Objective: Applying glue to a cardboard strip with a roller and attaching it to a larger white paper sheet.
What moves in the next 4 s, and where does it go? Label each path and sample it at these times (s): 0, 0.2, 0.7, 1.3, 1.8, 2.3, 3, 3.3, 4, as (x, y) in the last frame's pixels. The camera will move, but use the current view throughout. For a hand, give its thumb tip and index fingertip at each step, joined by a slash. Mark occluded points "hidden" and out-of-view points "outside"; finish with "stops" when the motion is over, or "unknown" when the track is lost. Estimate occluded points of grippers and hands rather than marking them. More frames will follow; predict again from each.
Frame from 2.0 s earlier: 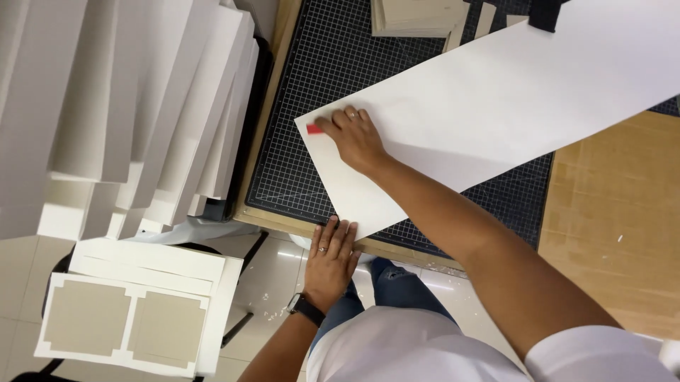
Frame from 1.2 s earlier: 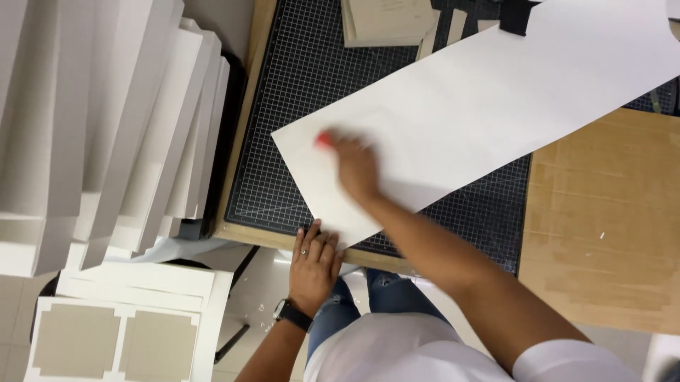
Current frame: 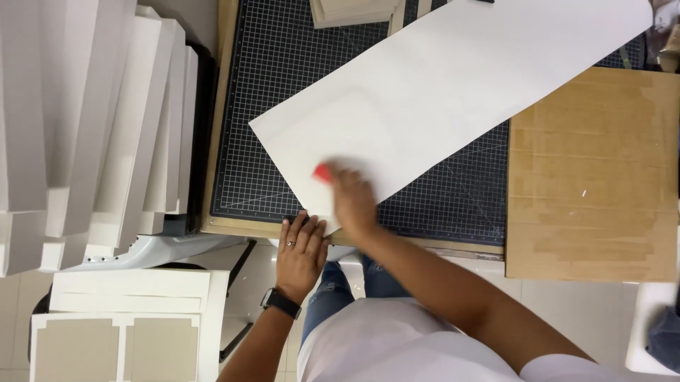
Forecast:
red plastic squeegee: (323, 173) (362, 147) (400, 140) (365, 82) (338, 98) (324, 102) (266, 135) (342, 98) (268, 149)
left hand: (327, 239)/(323, 222) (327, 239)/(324, 223) (379, 141)/(358, 110) (375, 139)/(358, 110) (355, 162)/(335, 134) (358, 164)/(341, 138) (358, 169)/(344, 150) (336, 186)/(324, 160) (334, 237)/(320, 211)
right hand: (342, 182)/(330, 165) (368, 160)/(363, 147) (401, 150)/(409, 131) (368, 95)/(376, 73) (345, 99)/(339, 90) (330, 101)/(320, 92) (277, 132)/(262, 123) (345, 110)/(337, 87) (288, 153)/(277, 133)

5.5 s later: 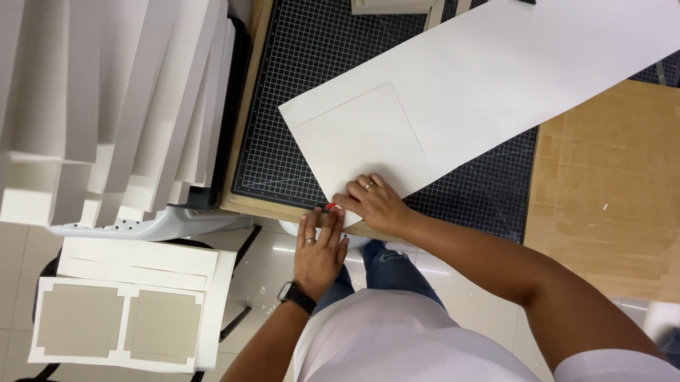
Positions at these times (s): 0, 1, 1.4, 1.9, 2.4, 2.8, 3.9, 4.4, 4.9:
red plastic squeegee: (333, 206) (389, 111) (404, 153) (407, 150) (415, 151) (398, 128) (373, 173) (336, 176) (308, 144)
left hand: (348, 237)/(343, 210) (410, 209)/(404, 176) (412, 217)/(401, 184) (411, 218)/(398, 186) (411, 218)/(398, 187) (411, 218)/(398, 187) (410, 221)/(398, 189) (400, 223)/(382, 197) (390, 229)/(373, 199)
right hand: (346, 202)/(337, 196) (399, 111)/(397, 108) (411, 145)/(406, 145) (417, 144)/(410, 143) (425, 145)/(420, 145) (409, 127)/(403, 128) (379, 166)/(374, 165) (345, 170)/(336, 168) (322, 149)/(315, 147)

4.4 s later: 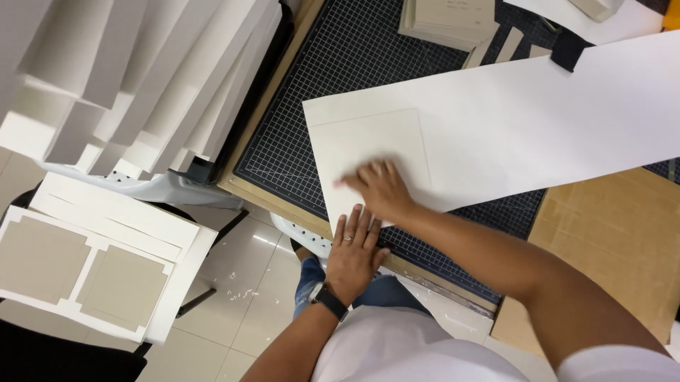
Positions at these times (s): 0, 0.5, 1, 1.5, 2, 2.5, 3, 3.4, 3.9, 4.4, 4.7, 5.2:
red plastic squeegee: (341, 184) (322, 146) (332, 120) (333, 149) (330, 198) (330, 203) (333, 203) (312, 119) (330, 133) (332, 182) (318, 132) (400, 145)
left hand: (390, 248)/(380, 216) (379, 250)/(371, 216) (373, 252)/(365, 219) (372, 253)/(364, 219) (372, 252)/(363, 222) (372, 254)/(362, 225) stops
right hand: (352, 181)/(344, 176) (334, 154)/(328, 150) (344, 130)/(337, 124) (347, 146)/(339, 141) (343, 195)/(336, 191) (339, 206)/(334, 198) (342, 205)/(336, 198) (326, 127)/(319, 122) (346, 144)/(339, 142) (345, 181)/(339, 177) (330, 136)/(322, 133) (401, 159)/(399, 147)

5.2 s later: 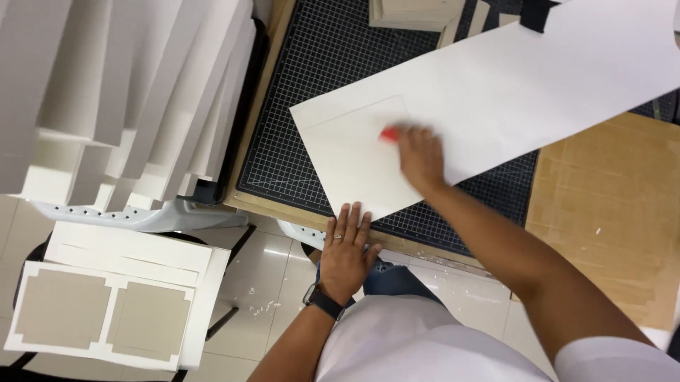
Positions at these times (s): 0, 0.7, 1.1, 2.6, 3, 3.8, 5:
red plastic squeegee: (390, 134) (343, 194) (317, 157) (330, 163) (341, 183) (591, 207) (584, 219)
long white paper sheet with attached cardboard square: (498, 98) (498, 98) (498, 98) (498, 98) (498, 98) (512, 107) (534, 124)
left hand: (382, 247)/(369, 215) (378, 247)/(368, 217) (378, 246)/(368, 216) (372, 251)/(363, 225) (363, 254)/(363, 223) (353, 236)/(355, 226) (358, 195)/(363, 182)
right hand: (393, 147)/(389, 136) (356, 190)/(344, 178) (328, 159)/(321, 155) (352, 172)/(347, 148) (358, 194)/(355, 175) (588, 213)/(624, 206) (558, 164)/(527, 153)

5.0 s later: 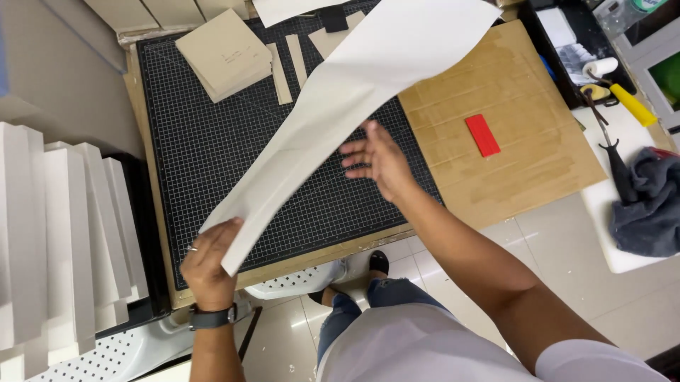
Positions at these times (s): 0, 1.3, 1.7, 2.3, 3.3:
long white paper sheet with attached cardboard square: (340, 106) (343, 128) (344, 118) (355, 103) (365, 101)
left hand: (244, 238)/(235, 227) (200, 237)/(169, 253) (234, 208)/(195, 214) (409, 137)/(388, 103) (499, 100)/(498, 82)
right hand: (369, 125)/(355, 127) (455, 53)/(474, 20) (481, 35)/(506, 32) (471, 23)/(491, 14) (568, 122)/(587, 120)

